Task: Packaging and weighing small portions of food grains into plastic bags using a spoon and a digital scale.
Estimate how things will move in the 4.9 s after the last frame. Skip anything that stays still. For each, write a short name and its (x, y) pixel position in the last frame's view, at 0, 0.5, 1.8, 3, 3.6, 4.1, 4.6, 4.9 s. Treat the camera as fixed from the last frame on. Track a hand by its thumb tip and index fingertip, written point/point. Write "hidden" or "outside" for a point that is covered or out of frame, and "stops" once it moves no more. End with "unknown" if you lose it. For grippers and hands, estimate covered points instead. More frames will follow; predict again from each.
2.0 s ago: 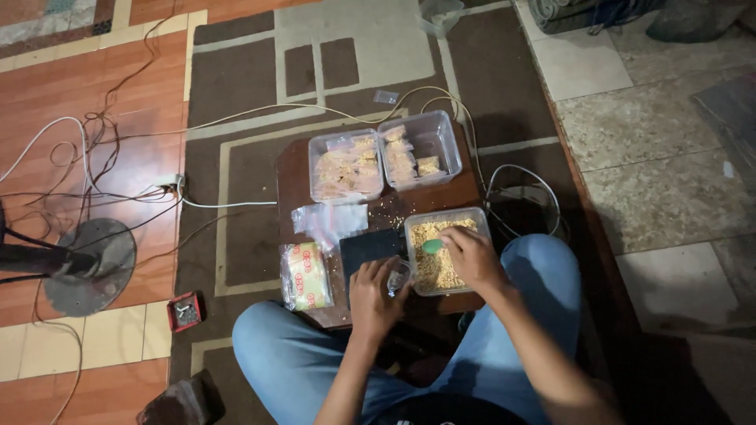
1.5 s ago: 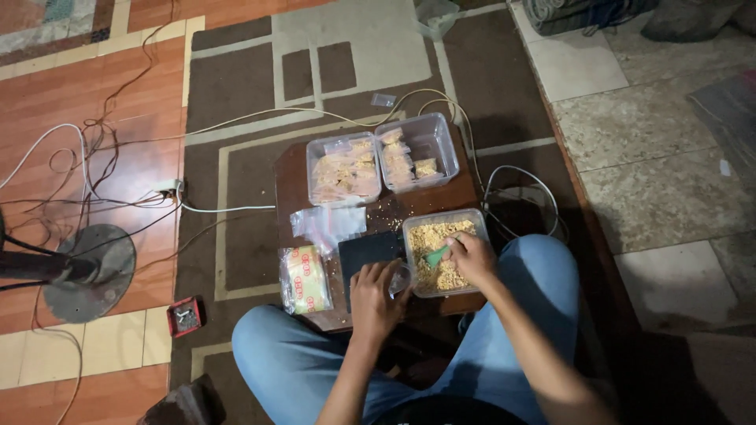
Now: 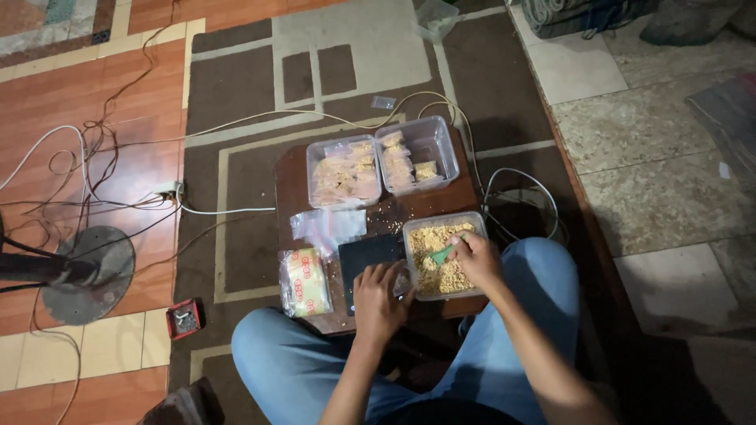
small green plastic spoon: (441, 255) (443, 253) (439, 255) (440, 254) (434, 251) (437, 260) (414, 268) (431, 254)
right hand: (453, 240)/(446, 248) (455, 238)/(447, 245) (454, 240)/(447, 247) (454, 240)/(447, 245) (443, 247)/(437, 247) (450, 243)/(443, 250) (431, 259)/(421, 261) (439, 247)/(434, 250)

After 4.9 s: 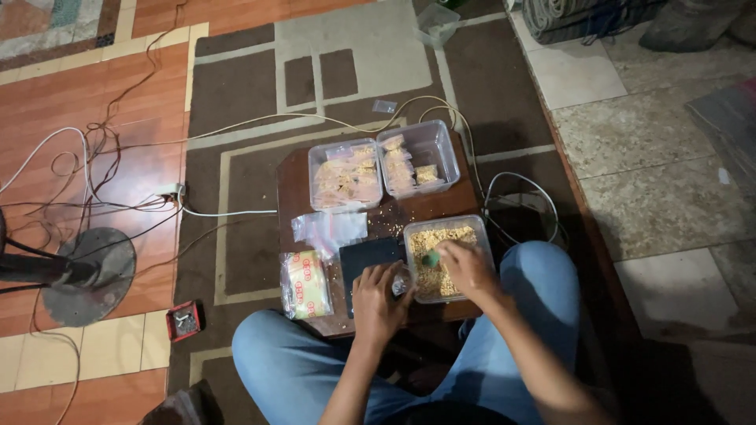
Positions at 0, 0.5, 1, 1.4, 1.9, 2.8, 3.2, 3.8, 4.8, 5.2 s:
small green plastic spoon: (432, 257) (439, 261) (422, 270) (429, 273) (437, 258) (430, 257) (427, 261) (429, 261) (428, 268) (427, 271)
small clear zip bag: (399, 283) (404, 283) (401, 284) (402, 284) (403, 285) (373, 275) (386, 278) (381, 273) (374, 282) (361, 289)
left hand: (417, 292)/(403, 264) (417, 295)/(406, 267) (417, 293)/(406, 265) (418, 293)/(406, 267) (417, 295)/(406, 269) (388, 279)/(372, 262) (400, 286)/(387, 258) (388, 281)/(373, 253) (393, 283)/(377, 270) (372, 285)/(366, 289)
right hand: (440, 250)/(435, 253) (456, 242)/(449, 250) (441, 262)/(430, 263) (436, 261)/(432, 263) (456, 243)/(446, 247) (451, 254)/(438, 256) (450, 257)/(437, 258) (454, 254)/(442, 257) (457, 252)/(448, 245) (445, 276)/(433, 278)

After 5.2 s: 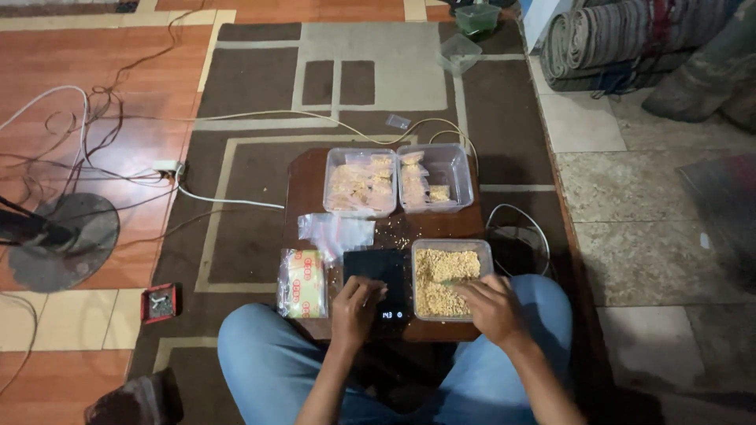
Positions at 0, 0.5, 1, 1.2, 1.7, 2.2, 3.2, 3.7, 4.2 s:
small green plastic spoon: (451, 282) (434, 289) (470, 275) stops
small clear zip bag: (377, 292) (372, 306) (367, 312) (378, 325) (404, 337) (411, 347) (399, 352) (444, 170) (442, 188)
left hand: (388, 289)/(382, 292) (379, 306)/(376, 302) (370, 310)/(364, 313) (382, 324)/(374, 328) (390, 343)/(388, 344) (394, 353)/(390, 352) (373, 358)/(377, 351) (283, 308)/(277, 303) (279, 305)/(275, 309)
right hand: (460, 291)/(448, 292) (444, 290)/(433, 284) (468, 277)/(487, 255) (461, 294)/(475, 269) (407, 344)/(407, 342) (409, 344)/(408, 352) (399, 350)/(402, 351) (453, 179)/(442, 168) (451, 187)/(433, 182)

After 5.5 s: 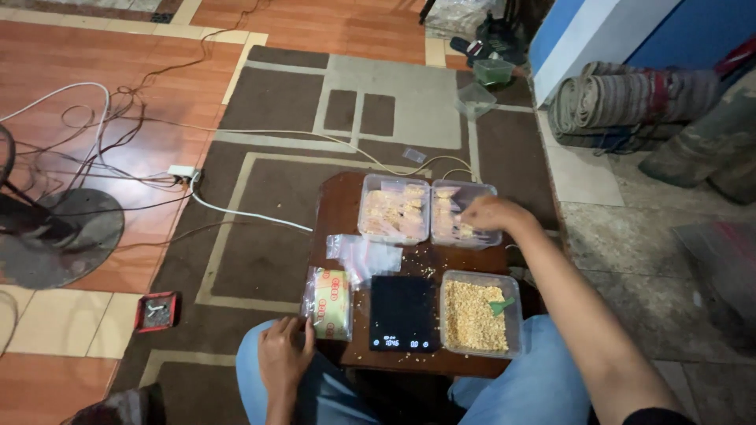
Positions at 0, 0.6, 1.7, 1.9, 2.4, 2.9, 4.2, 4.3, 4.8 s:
small clear zip bag: hidden (365, 253) (431, 295) (438, 300) (441, 323) (451, 336) (449, 347) (448, 351) (468, 333)
left hand: (307, 324)/(301, 330) (308, 325)/(303, 329) (316, 341)/(311, 341) (343, 335)/(340, 324) (433, 334)/(435, 327) (437, 327)/(429, 340) (425, 326)/(419, 331) (432, 323)/(429, 321) (474, 333)/(471, 326)
right hand: (462, 213)/(473, 222) (377, 257)/(378, 258) (427, 284)/(420, 276) (435, 291)/(436, 295) (447, 317)/(443, 317) (459, 329)/(449, 326) (464, 346)/(470, 344) (464, 343)/(470, 341) (474, 343)/(472, 339)

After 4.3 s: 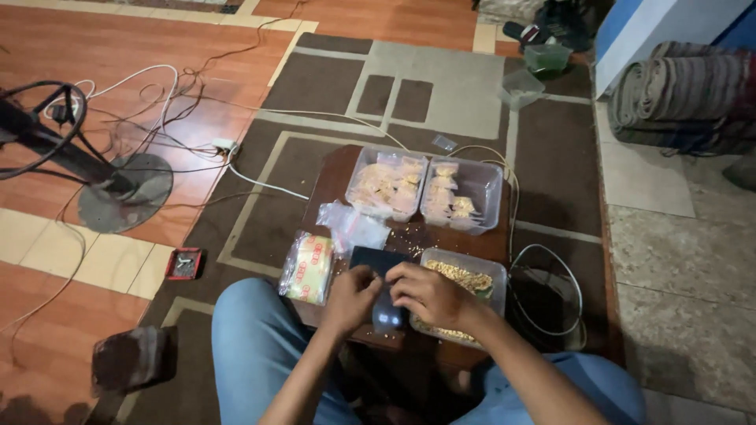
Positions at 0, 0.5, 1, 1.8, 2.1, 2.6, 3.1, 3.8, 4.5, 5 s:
small green plastic spoon: (483, 293) hidden hidden (482, 288) (467, 282) (442, 274) (438, 277) (451, 266) (446, 262) (443, 276)
small clear zip bag: (386, 309) (400, 291) (394, 295) (374, 276) (381, 275) (383, 281) (395, 282) (412, 285) (402, 276) (405, 282)
left hand: (381, 283)/(382, 283) (406, 291)/(414, 289) (411, 311)/(401, 303) (391, 293)/(377, 271) (402, 294)/(388, 265) (401, 299)/(386, 270) (412, 304)/(400, 268) (430, 306)/(416, 273) (423, 294)/(404, 264) (420, 301)/(410, 269)
right hand: (395, 300)/(402, 299) (400, 299)/(400, 295) (401, 308)/(398, 305) (473, 302)/(484, 280) (458, 273)/(455, 272) (448, 270)/(438, 262) (445, 260)/(439, 264) (472, 242)/(459, 244) (460, 249)/(452, 249) (459, 257)/(449, 260)

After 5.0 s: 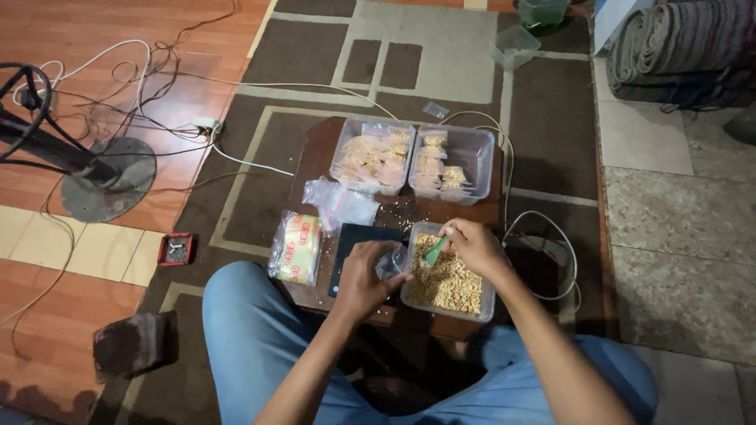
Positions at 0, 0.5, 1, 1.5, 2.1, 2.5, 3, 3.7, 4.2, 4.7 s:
small green plastic spoon: (435, 251) (428, 247) (433, 246) (433, 251) (421, 247) (425, 257) (439, 245) (438, 239) (435, 250) (411, 256)
right hand: (450, 232)/(440, 235) (448, 227)/(436, 228) (442, 230)/(434, 231) (453, 227)/(440, 230) (442, 233)/(433, 237) (439, 240)/(429, 240) (459, 222)/(445, 225) (452, 226)/(440, 228) (457, 226)/(443, 229) (439, 244)/(422, 244)

